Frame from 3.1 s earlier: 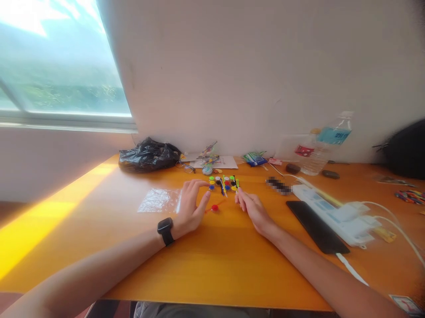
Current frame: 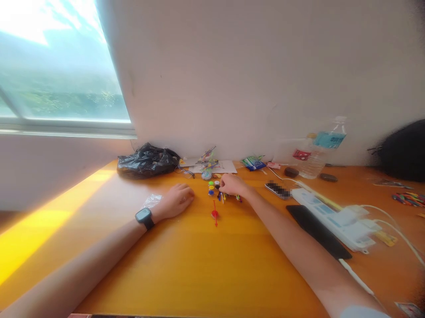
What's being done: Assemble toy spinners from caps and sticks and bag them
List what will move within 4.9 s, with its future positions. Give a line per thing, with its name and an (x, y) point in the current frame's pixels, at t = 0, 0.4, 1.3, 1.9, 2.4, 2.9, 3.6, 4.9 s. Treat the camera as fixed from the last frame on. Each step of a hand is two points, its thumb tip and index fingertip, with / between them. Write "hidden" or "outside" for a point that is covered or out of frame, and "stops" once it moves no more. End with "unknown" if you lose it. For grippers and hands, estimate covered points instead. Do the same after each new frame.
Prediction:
white stick: (222, 198) (222, 198) (222, 198) (222, 199) (222, 182) (229, 177) (227, 161) (211, 206)
white cap: (216, 183) (216, 183) (216, 183) (216, 183) (216, 183) (215, 179) (211, 172) (213, 213)
left hand: (193, 198)/(193, 198) (192, 197)/(194, 198) (192, 197)/(194, 198) (194, 195)/(193, 195) (204, 184)/(210, 182) (219, 183)/(219, 185) (217, 175)/(214, 173) (219, 217)/(218, 210)
right hand: (222, 191)/(224, 192) (226, 187)/(225, 185) (223, 189)/(225, 190) (225, 196)/(224, 195) (223, 183)/(225, 183) (229, 178)/(233, 177) (229, 169)/(227, 168) (220, 208)/(221, 213)

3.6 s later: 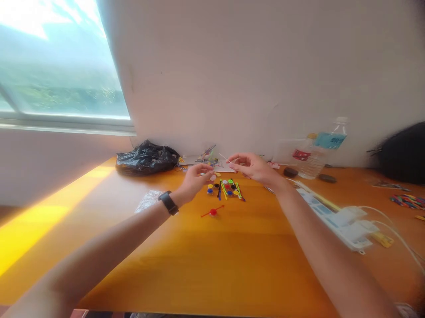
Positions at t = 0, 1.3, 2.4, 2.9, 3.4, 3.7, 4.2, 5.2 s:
red spinner (cap on stick): (213, 212) (213, 212) (213, 212) (213, 212) (213, 212) (217, 203) (213, 205) (217, 208)
white stick: (226, 159) (210, 204) (208, 214) (209, 207) (204, 204) stops
white cap: (211, 170) (211, 211) (210, 212) (208, 206) (204, 203) stops
left hand: (216, 174)/(213, 172) (217, 215)/(216, 209) (210, 208)/(211, 211) (208, 206)/(208, 203) (204, 203)/(204, 200) (200, 200)/(202, 198) (199, 199)/(200, 199) (201, 202)/(202, 200)
right hand: (228, 168)/(226, 167) (219, 206)/(219, 212) (219, 209)/(217, 214) (228, 199)/(224, 212) (221, 204)/(225, 207) (219, 208)/(223, 212) (220, 207)/(224, 212) (224, 202)/(222, 197)

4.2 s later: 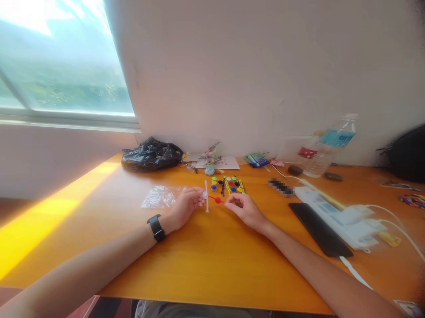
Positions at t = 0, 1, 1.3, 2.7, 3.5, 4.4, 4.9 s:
red spinner (cap on stick): (218, 201) (222, 204) (222, 204) (222, 204) (225, 206) (214, 208) (213, 204)
white stick: (207, 196) (208, 198) (210, 199) (209, 197) (207, 207) (209, 213) (212, 219)
white cap: (205, 195) (207, 197) (208, 198) (206, 197) (204, 205) (205, 212) hidden
left hand: (204, 194)/(204, 195) (206, 198)/(207, 196) (208, 197)/(207, 197) (209, 196)/(207, 200) (212, 197)/(211, 199) (209, 212)/(215, 203) (210, 216)/(216, 222)
right hand: (224, 203)/(228, 208) (228, 197)/(227, 193) (225, 201)/(222, 212) (228, 195)/(227, 209) (224, 210)/(223, 209) (215, 219)/(209, 209) (229, 201)/(221, 198)

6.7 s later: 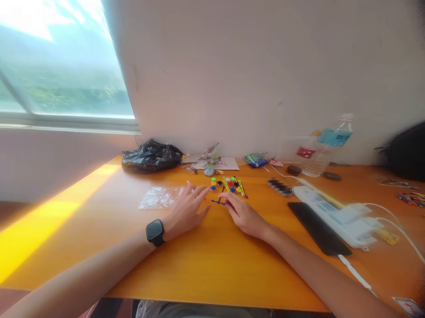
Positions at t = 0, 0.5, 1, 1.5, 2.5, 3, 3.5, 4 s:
blue stick: (219, 202) (218, 200) (217, 194) (222, 193) (222, 199) (227, 215) (213, 208) (212, 210)
blue cap: (213, 188) (213, 188) (213, 188) (213, 188) (214, 194) (213, 211) stops
left hand: (209, 205)/(213, 190) (212, 206)/(210, 211) (207, 201)/(207, 191) (214, 219)/(218, 216) (212, 218)/(217, 209) (213, 218)/(214, 212) (212, 205)/(213, 203) (214, 212)/(217, 213)
right hand: (227, 205)/(218, 200) (229, 196)/(227, 190) (229, 199)/(234, 208) (227, 197)/(228, 202) (229, 207)/(234, 212) (238, 214)/(249, 215) (223, 212)/(227, 220) (223, 210)/(222, 212)

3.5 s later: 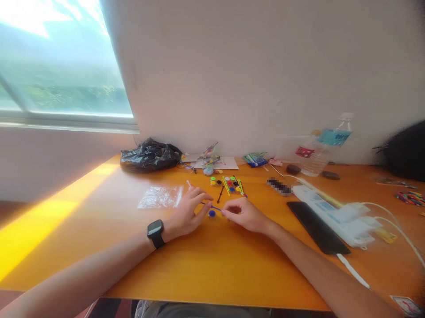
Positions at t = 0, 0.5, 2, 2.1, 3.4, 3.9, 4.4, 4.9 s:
blue stick: (212, 208) (211, 210) (217, 215) stops
black stick: (220, 194) (220, 194) (220, 194) (220, 194) (220, 194) (224, 200) (224, 201) (235, 191)
left hand: (212, 204)/(213, 203) (214, 212)/(216, 212) (216, 217)/(212, 221) (215, 217)/(213, 219) (209, 199)/(212, 199) stops
right hand: (222, 212)/(226, 220) (222, 210)/(221, 211) (220, 214)/(220, 216) (222, 208)/(222, 210) (229, 202)/(219, 201) (230, 203)/(227, 205) (230, 202)/(230, 205) (235, 193)/(230, 185)

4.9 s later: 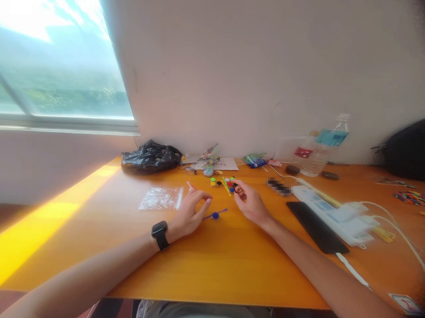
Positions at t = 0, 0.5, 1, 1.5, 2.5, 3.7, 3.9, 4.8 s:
black stick: (234, 191) (234, 191) (236, 180) (236, 178) (231, 195) (224, 190) stops
left hand: (210, 200)/(212, 202) (213, 206)/(214, 204) (212, 206)/(214, 204) (212, 206)/(215, 204) (212, 207)/(215, 206) (214, 209)/(215, 209) (215, 210)/(216, 209) (214, 214)/(218, 214)
right hand: (235, 193)/(230, 185) (234, 193)/(234, 195) (239, 187)/(237, 183) (243, 186)/(245, 195) (232, 197)/(223, 194) (227, 198)/(222, 202) (227, 198)/(222, 203) (230, 202)/(228, 207)

